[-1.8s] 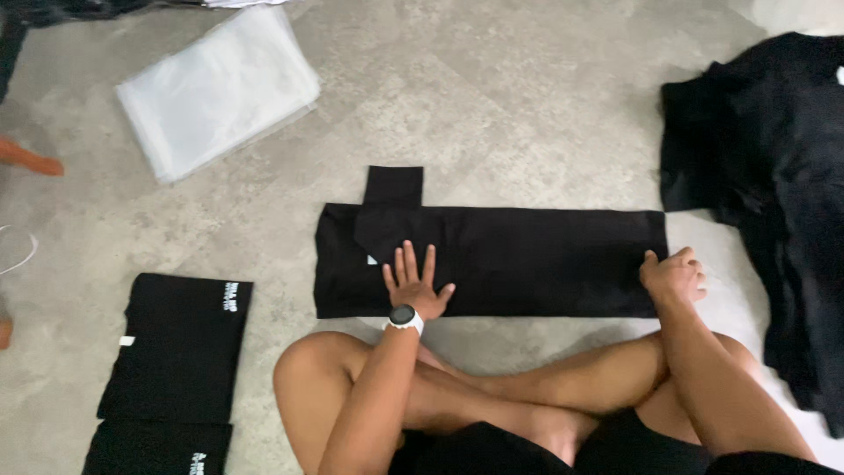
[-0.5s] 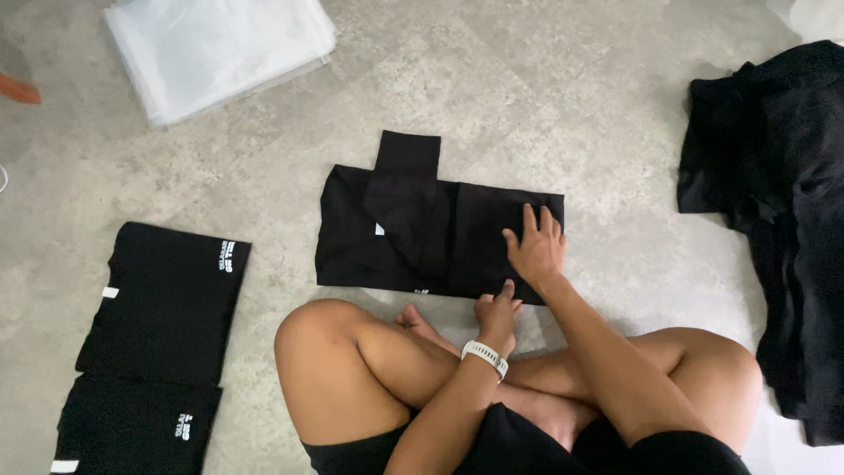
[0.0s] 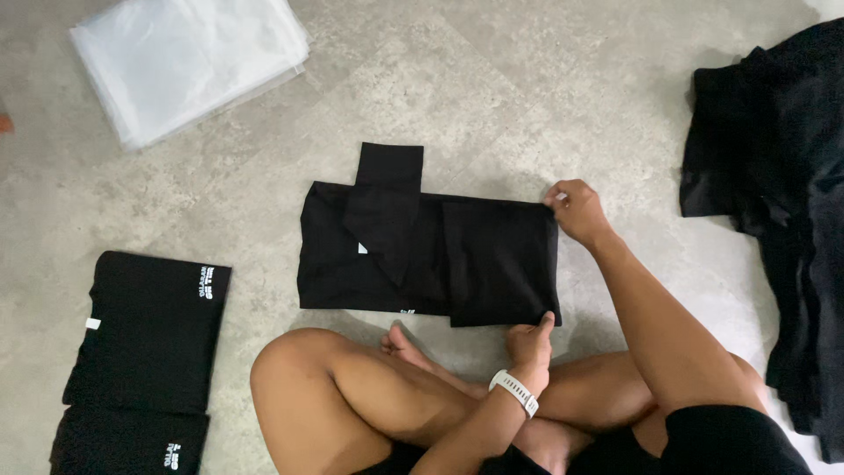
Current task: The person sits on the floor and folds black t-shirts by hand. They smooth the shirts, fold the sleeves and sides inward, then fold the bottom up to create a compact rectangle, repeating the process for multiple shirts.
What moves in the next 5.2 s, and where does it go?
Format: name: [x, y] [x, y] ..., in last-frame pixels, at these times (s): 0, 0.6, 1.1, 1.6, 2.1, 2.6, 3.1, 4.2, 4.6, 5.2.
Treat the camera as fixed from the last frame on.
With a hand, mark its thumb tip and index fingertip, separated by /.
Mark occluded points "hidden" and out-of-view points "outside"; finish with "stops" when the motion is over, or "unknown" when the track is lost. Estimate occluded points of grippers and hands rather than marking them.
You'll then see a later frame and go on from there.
black t-shirt with white chest logo: [430, 255] [434, 253] [437, 250] [473, 234] [487, 219] [443, 196] [432, 181] [427, 182] [425, 177] [432, 172]
left hand: [549, 313]/[549, 333] [563, 314]/[551, 339] [569, 324]/[569, 317] [592, 313]/[589, 316] [512, 288]/[512, 281] [382, 212]/[386, 216] [366, 181]/[368, 188] [356, 182]/[361, 195] [362, 177]/[358, 182] [364, 178]/[354, 183]
right hand: [546, 201]/[548, 197] [565, 202]/[565, 204] [557, 203]/[570, 199] [620, 231]/[626, 216] [594, 193]/[586, 183] [432, 127]/[434, 128] [450, 119]/[451, 114] [450, 133]/[463, 132] [456, 130]/[470, 133] [378, 223]/[383, 159]

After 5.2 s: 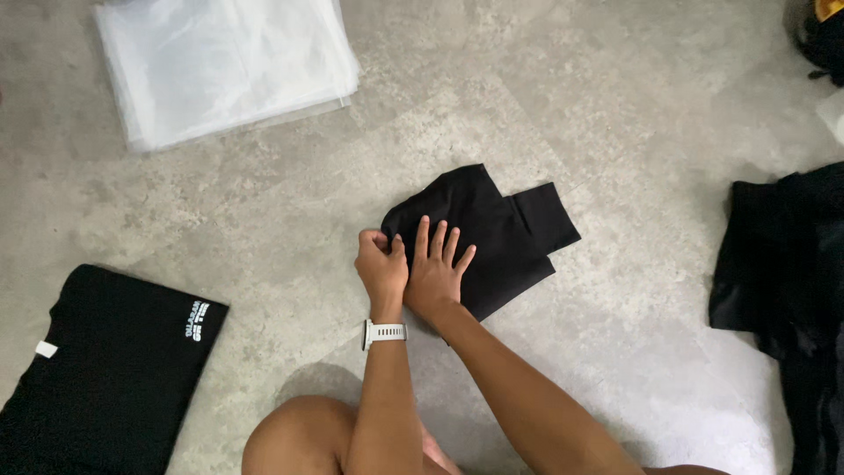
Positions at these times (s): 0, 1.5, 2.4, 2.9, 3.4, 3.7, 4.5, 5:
black t-shirt with white chest logo: [475, 244] [539, 321] [538, 315] [561, 354] outside outside outside outside
left hand: [400, 236]/[388, 238] [452, 322]/[438, 316] [492, 331]/[466, 321] [526, 344]/[514, 334] outside outside outside outside
right hand: [407, 287]/[426, 221] [569, 350]/[593, 330] [576, 348]/[593, 341] [606, 348]/[598, 338] outside/[209, 429] outside outside outside

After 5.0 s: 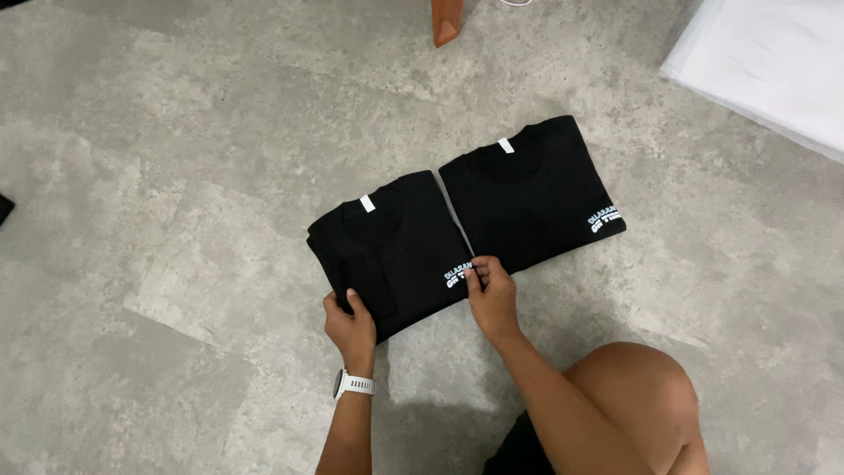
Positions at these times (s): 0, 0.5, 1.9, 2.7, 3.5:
left hand: [349, 291]/[343, 292] [326, 257]/[317, 265] [438, 281]/[415, 242] outside outside
right hand: [468, 270]/[472, 263] [390, 302]/[394, 256] [464, 319]/[471, 269] outside outside

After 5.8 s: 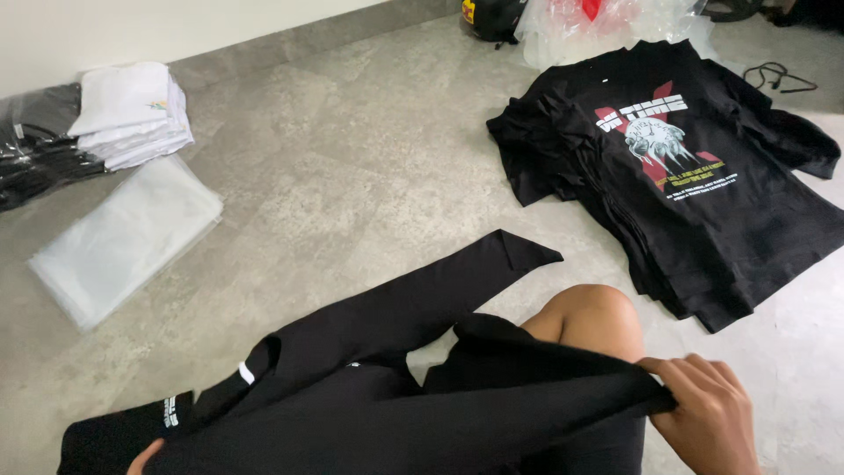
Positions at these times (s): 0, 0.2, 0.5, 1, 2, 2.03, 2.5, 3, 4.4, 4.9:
black t-shirt with clock graphic: [396, 389] [455, 392] [370, 338] [388, 229] [393, 254] [392, 254] [375, 225] [395, 214] [399, 221] [403, 252]
right hand: [665, 402]/[637, 368] [713, 412]/[689, 338] [594, 249]/[609, 213] [482, 260]/[489, 231] [528, 268]/[531, 265] [528, 266]/[531, 263] [515, 187]/[517, 191] [536, 251]/[531, 243] [524, 231]/[540, 225] [552, 234]/[550, 235]

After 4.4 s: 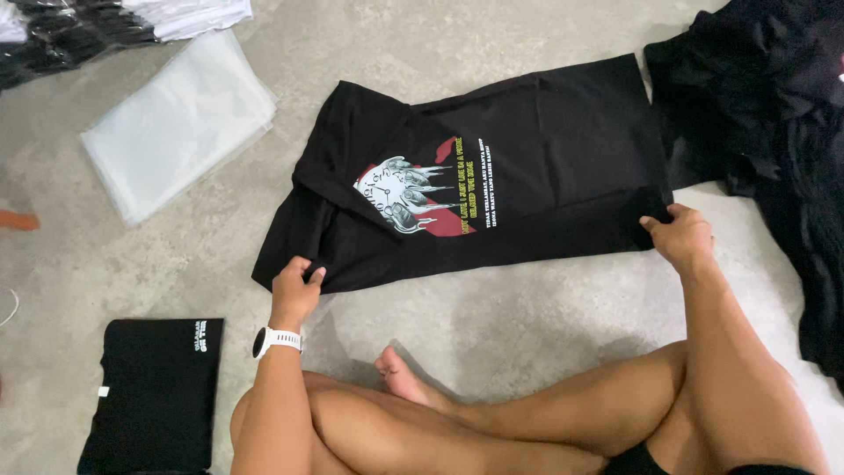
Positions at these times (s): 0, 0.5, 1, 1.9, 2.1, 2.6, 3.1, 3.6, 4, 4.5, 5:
black t-shirt with clock graphic: [477, 182] [480, 229] [483, 230] [484, 234] [482, 235] [461, 244] [427, 257] [465, 239] [471, 242] [476, 234] [481, 232]
left hand: [321, 269]/[311, 270] [293, 271]/[289, 270] [320, 321]/[305, 283] [314, 315]/[311, 278] [329, 327]/[308, 277] [270, 291]/[265, 292] [244, 280]/[210, 249] [356, 302]/[350, 290] [330, 298]/[338, 293] [351, 306]/[352, 296] [427, 254]/[423, 249]
right hand: [643, 218]/[667, 212] [691, 240]/[687, 239] [686, 253]/[698, 260] [698, 281]/[719, 288] [695, 288]/[714, 277] [441, 274]/[440, 269] [326, 244]/[324, 231] [530, 253]/[532, 258] [562, 228]/[562, 197] [682, 248]/[679, 250] [629, 263]/[682, 265]

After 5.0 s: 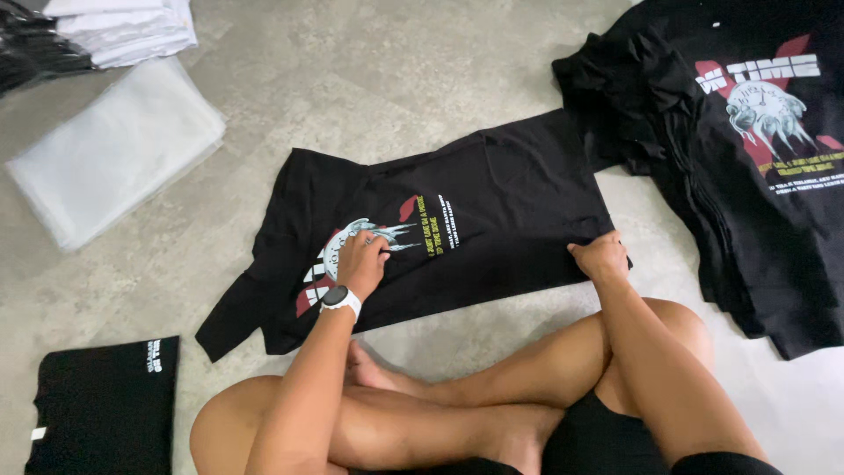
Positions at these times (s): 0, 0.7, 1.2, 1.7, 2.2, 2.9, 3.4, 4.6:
left hand: [387, 255]/[383, 251] [339, 299]/[325, 290] [287, 343]/[284, 333] [290, 332]/[287, 330] [282, 323]/[288, 320] [286, 323]/[289, 332] [288, 330]/[279, 343] [281, 342]/[258, 345]
right hand: [566, 246]/[609, 244] [560, 223]/[573, 213] [563, 239]/[575, 219] [572, 248]/[580, 232] [573, 254]/[587, 236] [609, 240]/[628, 248] [617, 259]/[636, 246] [630, 263]/[641, 263]

